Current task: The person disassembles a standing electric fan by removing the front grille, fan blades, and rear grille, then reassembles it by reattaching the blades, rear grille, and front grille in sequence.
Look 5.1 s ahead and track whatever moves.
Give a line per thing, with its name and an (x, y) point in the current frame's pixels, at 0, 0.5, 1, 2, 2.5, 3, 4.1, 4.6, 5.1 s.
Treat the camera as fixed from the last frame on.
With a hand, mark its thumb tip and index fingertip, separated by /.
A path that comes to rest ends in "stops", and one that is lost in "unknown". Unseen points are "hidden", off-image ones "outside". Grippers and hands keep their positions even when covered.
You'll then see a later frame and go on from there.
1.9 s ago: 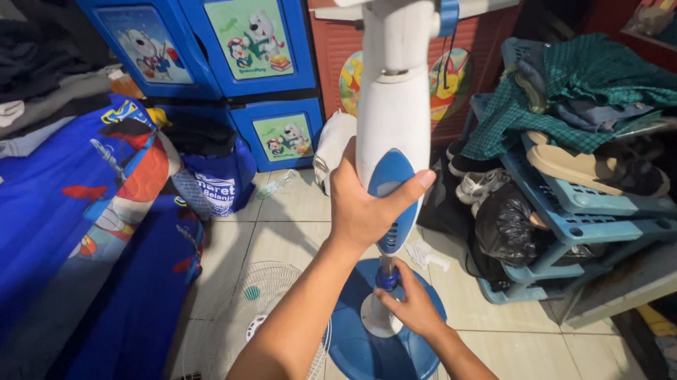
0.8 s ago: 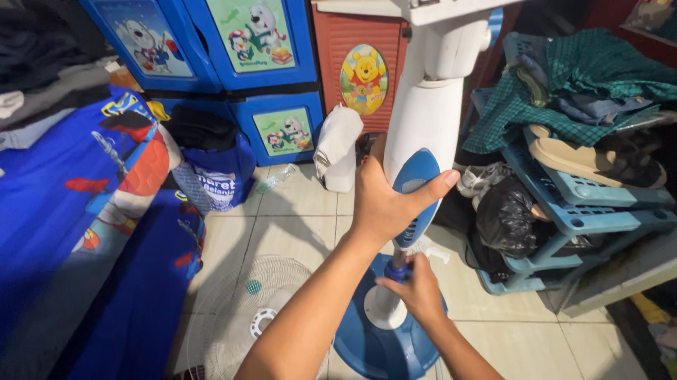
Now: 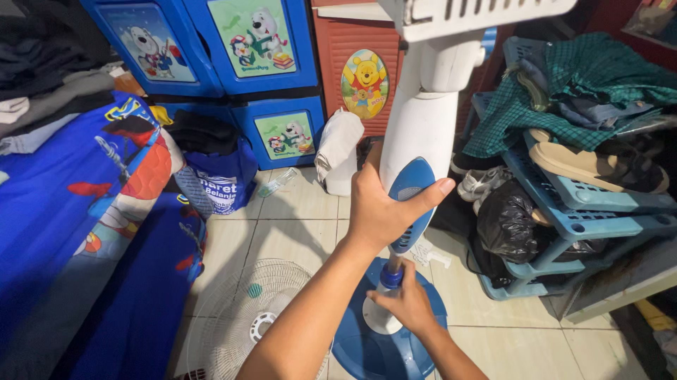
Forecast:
white and blue standing fan body: (411, 193) (402, 190) stops
left hand: (447, 185)/(414, 153) (435, 179)/(402, 147) (434, 179)/(401, 147) (431, 182)/(399, 147) (434, 182)/(401, 147) (427, 181)/(395, 150) (416, 192)/(402, 148) (418, 192)/(406, 149) (420, 187)/(403, 149)
right hand: (371, 297)/(396, 263) (372, 286)/(396, 272) (368, 287)/(393, 263) (373, 297)/(384, 265) (372, 284)/(388, 268) (366, 269)/(378, 264) (366, 283)/(369, 276) (365, 269)/(376, 265) (368, 267)/(376, 261)

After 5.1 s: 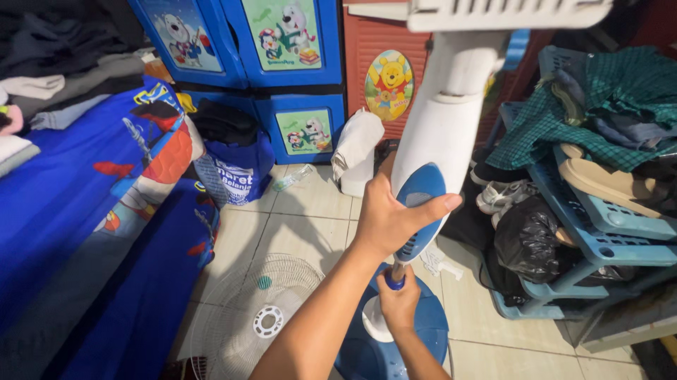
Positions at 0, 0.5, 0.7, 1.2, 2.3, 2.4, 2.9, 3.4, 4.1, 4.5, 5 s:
white and blue standing fan body: (423, 198) (389, 160) (387, 153) (387, 145) (391, 144) (389, 145) (392, 163) stops
white wire rear grille: (269, 321) (269, 321) (269, 321) (269, 321) (269, 321) (269, 321) (269, 321) (269, 321) (195, 329) outside hidden
left hand: (452, 200)/(436, 160) (420, 152)/(397, 118) (415, 148)/(397, 115) (407, 152)/(401, 128) (412, 148)/(401, 123) (413, 148)/(401, 127) (356, 166)/(347, 148) (265, 341)/(241, 339) (207, 367)/(189, 365) (90, 377)/(81, 360) outside
right hand: (381, 275)/(390, 270) (358, 252)/(369, 246) (360, 255)/(373, 243) (430, 94)/(450, 45) (390, 1)/outside outside/(394, 2) (405, 175)/(464, 120) (333, 315)/(345, 289) (307, 328)/(323, 299) (311, 267)/(340, 232) (414, 279)/(415, 223)

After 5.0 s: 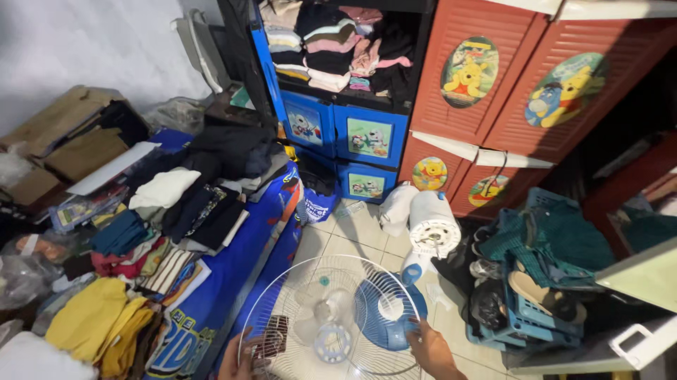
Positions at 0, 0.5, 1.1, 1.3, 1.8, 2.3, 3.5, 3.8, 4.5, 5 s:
white wire rear grille: (332, 338) (444, 283) (450, 226) (448, 224) (444, 228) (452, 230) stops
translucent three-blade fan propeller: (324, 310) (324, 310) (324, 310) (324, 310) (324, 310) (324, 310) (324, 310) (324, 310) (309, 317) (284, 331)
teal blade cap: (324, 281) (324, 281) (324, 281) (324, 281) (324, 281) (324, 281) (324, 281) (324, 281) (333, 298) (356, 300)
left hand: (249, 340)/(249, 322) (341, 263)/(343, 244) (364, 219)/(368, 198) (364, 216)/(368, 200) (370, 221)/(365, 206) (347, 277)/(322, 255) (326, 360)/(311, 348) (336, 341)/(314, 326) (336, 343)/(313, 324) (327, 362)/(291, 347)
right hand: (411, 335)/(416, 315) (541, 309)/(543, 299) (543, 247)/(544, 238) (539, 240)/(542, 232) (535, 239)/(545, 230) (489, 336)/(524, 336) (351, 336)/(355, 317) (348, 321)/(355, 306) (330, 302)/(331, 298) (346, 349)/(346, 347)

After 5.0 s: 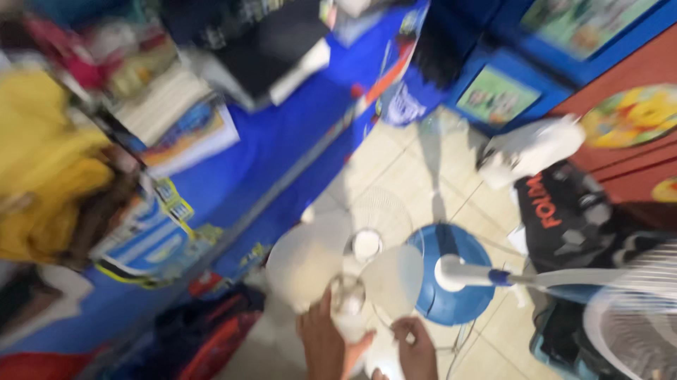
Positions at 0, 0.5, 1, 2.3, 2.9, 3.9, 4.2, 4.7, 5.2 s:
white and blue standing fan body: (577, 285) (577, 285) (577, 285) (577, 285) (577, 285) (577, 285) (577, 285) outside outside
white wire rear grille: (640, 317) (640, 317) (640, 317) (640, 317) (640, 317) (640, 317) (640, 317) outside outside
translucent three-blade fan propeller: (347, 296) outside hidden hidden hidden hidden hidden outside outside
teal blade cap: (447, 273) outside hidden outside outside hidden hidden hidden hidden
left hand: (368, 338)/(327, 292) outside outside outside unknown
right hand: (395, 325)/(395, 322) outside/(432, 362) outside outside unknown

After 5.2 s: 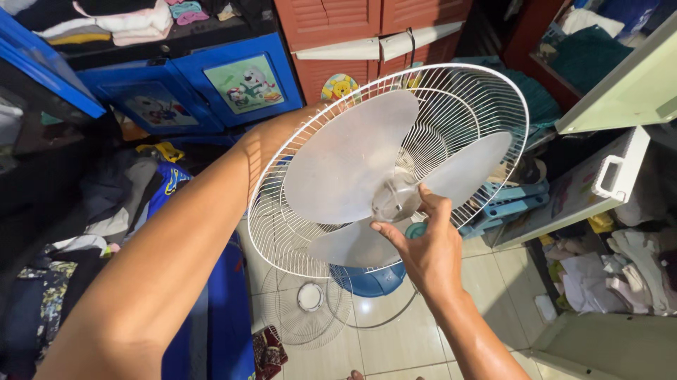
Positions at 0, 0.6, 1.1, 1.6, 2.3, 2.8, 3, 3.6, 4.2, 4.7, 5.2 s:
white and blue standing fan body: (368, 274) (409, 274) stops
white wire rear grille: (394, 169) (412, 173) stops
teal blade cap: (416, 231) (445, 248) (444, 235) (408, 205) (414, 205) (413, 206) (413, 205) (409, 209) stops
left hand: (349, 117)/(363, 133) (380, 300)/(363, 280) (398, 222)/(358, 202) (389, 215)/(372, 196) (389, 213)/(379, 198) (398, 218)/(378, 197) (413, 224)/(381, 199) (408, 222)/(377, 196) (407, 222)/(373, 196) (397, 220)/(376, 199) (397, 227)/(370, 201)
right hand: (375, 229)/(431, 187) (430, 230)/(448, 217) (442, 239)/(448, 224) (403, 218)/(422, 195) (405, 221)/(427, 198) (412, 223)/(419, 215) (416, 229)/(426, 221) (416, 226)/(416, 212) (426, 219)/(431, 204) (419, 220)/(426, 202) (420, 226)/(430, 207)

